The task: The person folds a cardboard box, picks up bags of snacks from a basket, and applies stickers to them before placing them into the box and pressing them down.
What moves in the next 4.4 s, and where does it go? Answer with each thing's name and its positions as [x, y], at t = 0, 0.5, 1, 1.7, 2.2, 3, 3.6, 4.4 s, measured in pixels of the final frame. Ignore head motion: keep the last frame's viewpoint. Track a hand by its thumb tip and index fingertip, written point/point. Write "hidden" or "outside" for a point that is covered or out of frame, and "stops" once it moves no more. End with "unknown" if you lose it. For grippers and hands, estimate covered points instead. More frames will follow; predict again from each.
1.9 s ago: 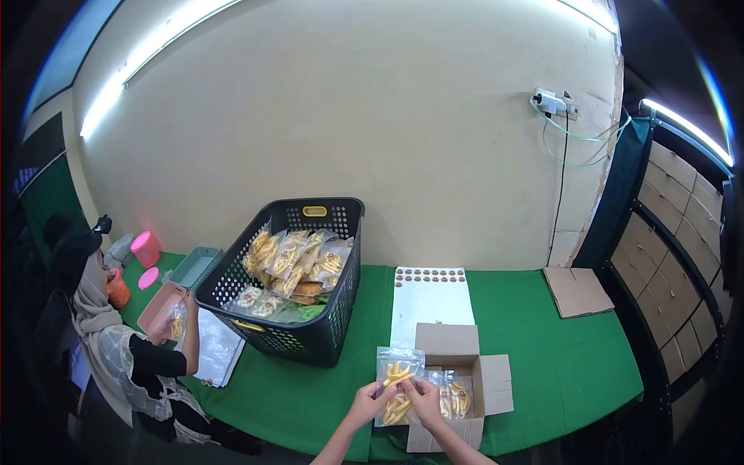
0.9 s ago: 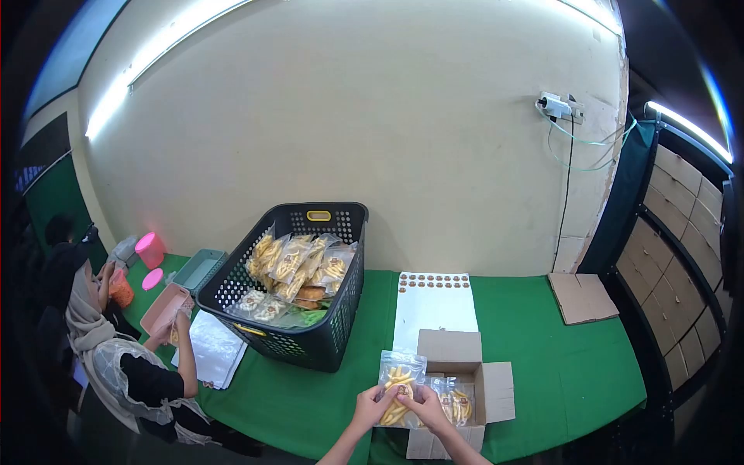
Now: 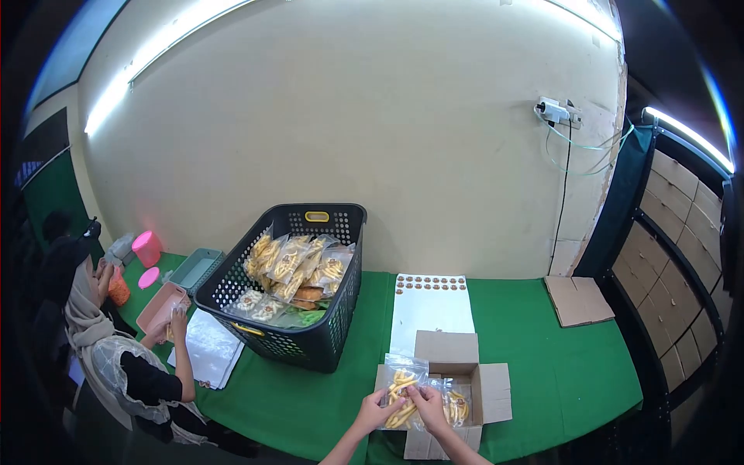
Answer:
clear bag of yellow snack sticks: [403, 392] [401, 391] [401, 397] [358, 395] [383, 402] [369, 421] [351, 412] [404, 392]
left hand: [403, 400]/[397, 394] [396, 390]/[396, 394] [389, 373]/[394, 377] [369, 369]/[370, 373] [387, 383]/[384, 381] [392, 398]/[390, 401] [364, 385]/[365, 393] [384, 406]/[382, 391]
right hand: [410, 389]/[406, 390] [405, 397]/[404, 393] [409, 401]/[417, 390] [385, 394]/[392, 395] [410, 404]/[411, 407] [394, 406]/[398, 405] [378, 422]/[380, 423] [438, 390]/[426, 390]

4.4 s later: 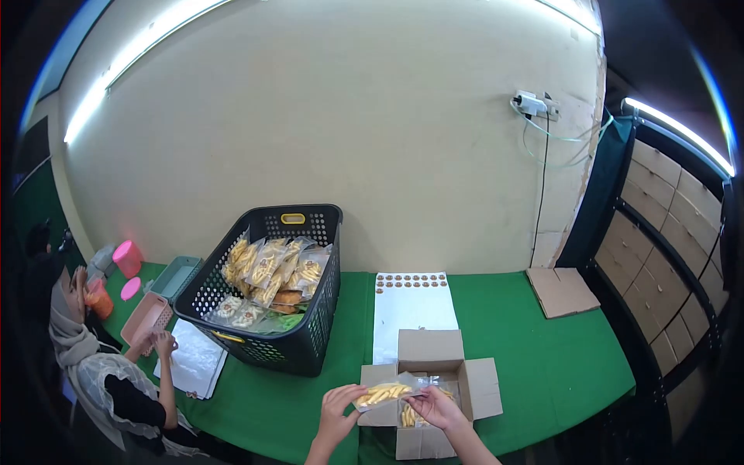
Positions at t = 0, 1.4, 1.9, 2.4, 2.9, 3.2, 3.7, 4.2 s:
clear bag of yellow snack sticks: [389, 393] [425, 376] [427, 383] [428, 385] [429, 383] [431, 380] [413, 380] [413, 380]
left hand: [369, 408]/[365, 393] [407, 376]/[396, 369] [423, 391]/[408, 372] [422, 391]/[414, 377] [426, 396]/[419, 380] [424, 389]/[420, 375] [303, 341]/[297, 328] [280, 340]/[276, 335]
right hand: [424, 389]/[411, 390] [453, 384]/[451, 385] [437, 399]/[447, 380] [432, 400]/[439, 380] [432, 401]/[439, 382] [436, 398]/[447, 378] [429, 361]/[423, 364] [283, 271]/[281, 275]

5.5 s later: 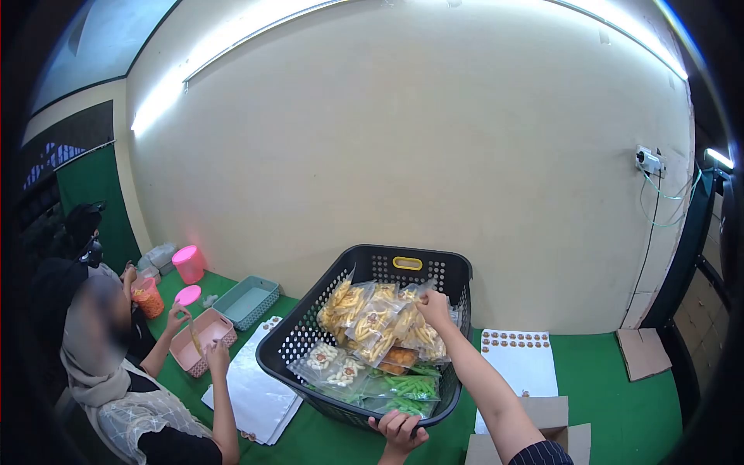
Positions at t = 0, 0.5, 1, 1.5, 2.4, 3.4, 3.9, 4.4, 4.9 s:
clear bag of yellow snack sticks: [413, 309] [522, 421] [543, 449] [556, 463] [568, 464] [550, 463] [545, 463] [551, 461] [555, 462]
large black plastic basket: [372, 334] [375, 336] [386, 346] stops
left hand: [424, 427]/[418, 421] [422, 425]/[416, 417] [482, 461]/[475, 452] outside outside [547, 464]/[544, 459] [542, 463]/[537, 457] outside/[543, 459] outside
right hand: [416, 301]/[424, 297] [537, 418]/[537, 413] [555, 453]/[552, 448] outside [570, 461]/[565, 457] [560, 455]/[560, 452] [553, 458]/[555, 454] [553, 458]/[553, 451] [566, 457]/[565, 453]

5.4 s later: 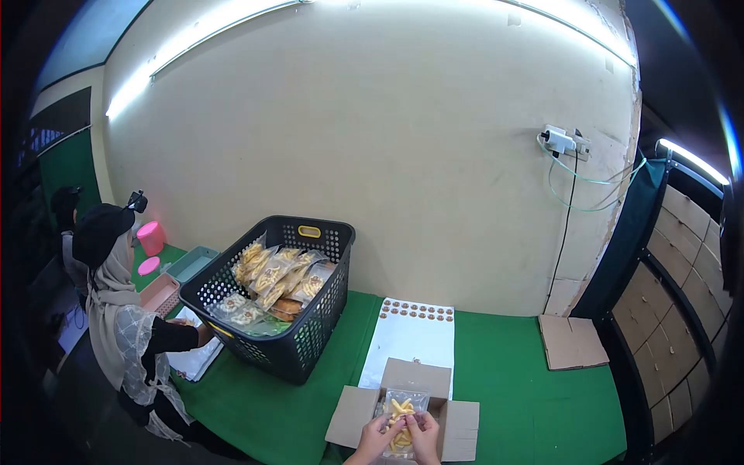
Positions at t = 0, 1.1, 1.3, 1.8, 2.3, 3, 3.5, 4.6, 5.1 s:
clear bag of yellow snack sticks: [402, 423] [392, 417] [397, 424] [413, 427] [421, 428] [416, 426] [398, 430] [357, 426] [379, 432]
left hand: [402, 423]/[399, 417] [391, 417]/[386, 420] [395, 422]/[393, 423] [408, 428]/[402, 430] [415, 436]/[411, 430] [416, 423]/[408, 424] [385, 408]/[388, 409] [364, 408]/[355, 414] [371, 419]/[366, 414]
right hand: [410, 416]/[410, 415] [399, 413]/[398, 413] [403, 418]/[403, 417] [417, 429]/[417, 423] [422, 435]/[425, 425] [422, 420]/[422, 415] [404, 426]/[405, 424] [381, 432]/[391, 431] [405, 434]/[412, 439]

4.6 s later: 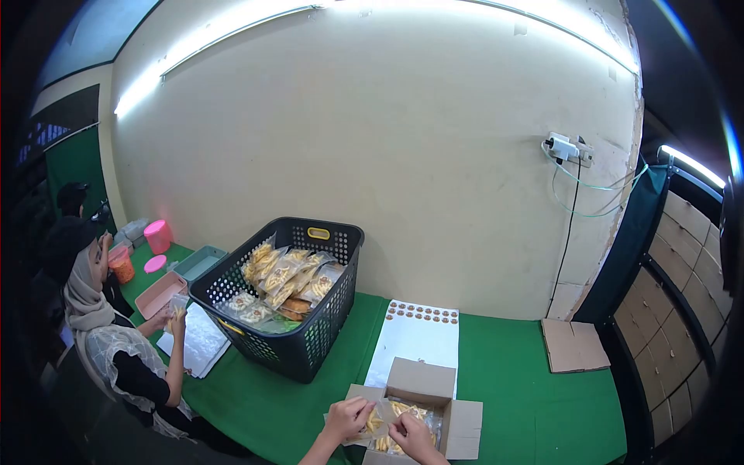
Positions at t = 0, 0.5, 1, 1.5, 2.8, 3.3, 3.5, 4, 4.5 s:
clear bag of yellow snack sticks: [366, 422] [388, 428] [416, 425] [368, 432] [416, 426] [411, 442] [412, 429] stops
left hand: [374, 404]/[365, 410] [379, 415]/[374, 411] [408, 430]/[409, 424] [375, 402]/[375, 409] [389, 420]/[390, 415] [386, 436]/[378, 425] [399, 425]/[385, 405] [401, 425]/[388, 409] [412, 426]/[404, 411]
right hand: [390, 427]/[400, 427] [413, 430]/[419, 435] [414, 429]/[425, 418] [393, 437]/[401, 434] [444, 427]/[447, 427] [430, 445]/[444, 435] [425, 434]/[447, 418] [415, 438]/[430, 421] [411, 440]/[425, 422]

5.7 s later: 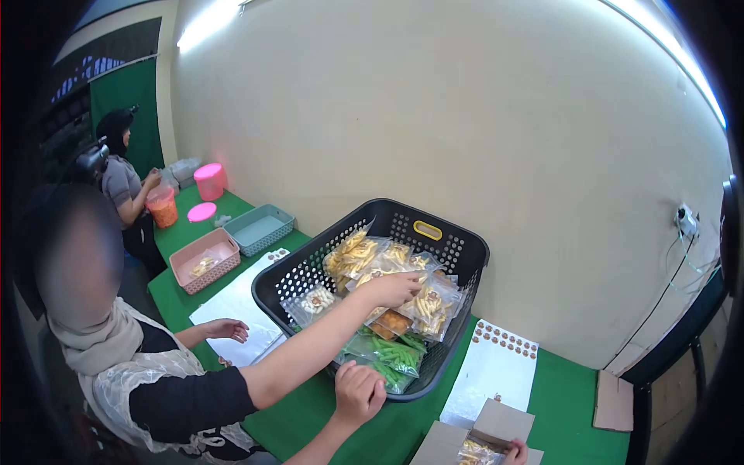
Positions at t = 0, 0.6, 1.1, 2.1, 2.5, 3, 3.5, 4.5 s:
clear bag of yellow snack sticks: [430, 307] [430, 307] [404, 320] [487, 334] [496, 424] outside [537, 464] outside
left hand: [383, 381]/[380, 383] [376, 391]/[377, 391] [378, 392]/[380, 391] [377, 392]/[380, 391] [399, 423]/[393, 410] [479, 463]/outside outside outside
right hand: [515, 446]/[513, 441] [418, 282]/[408, 278] [405, 305]/[420, 293] [525, 357]/[520, 351] [483, 441]/[478, 435] outside/[517, 462] outside outside

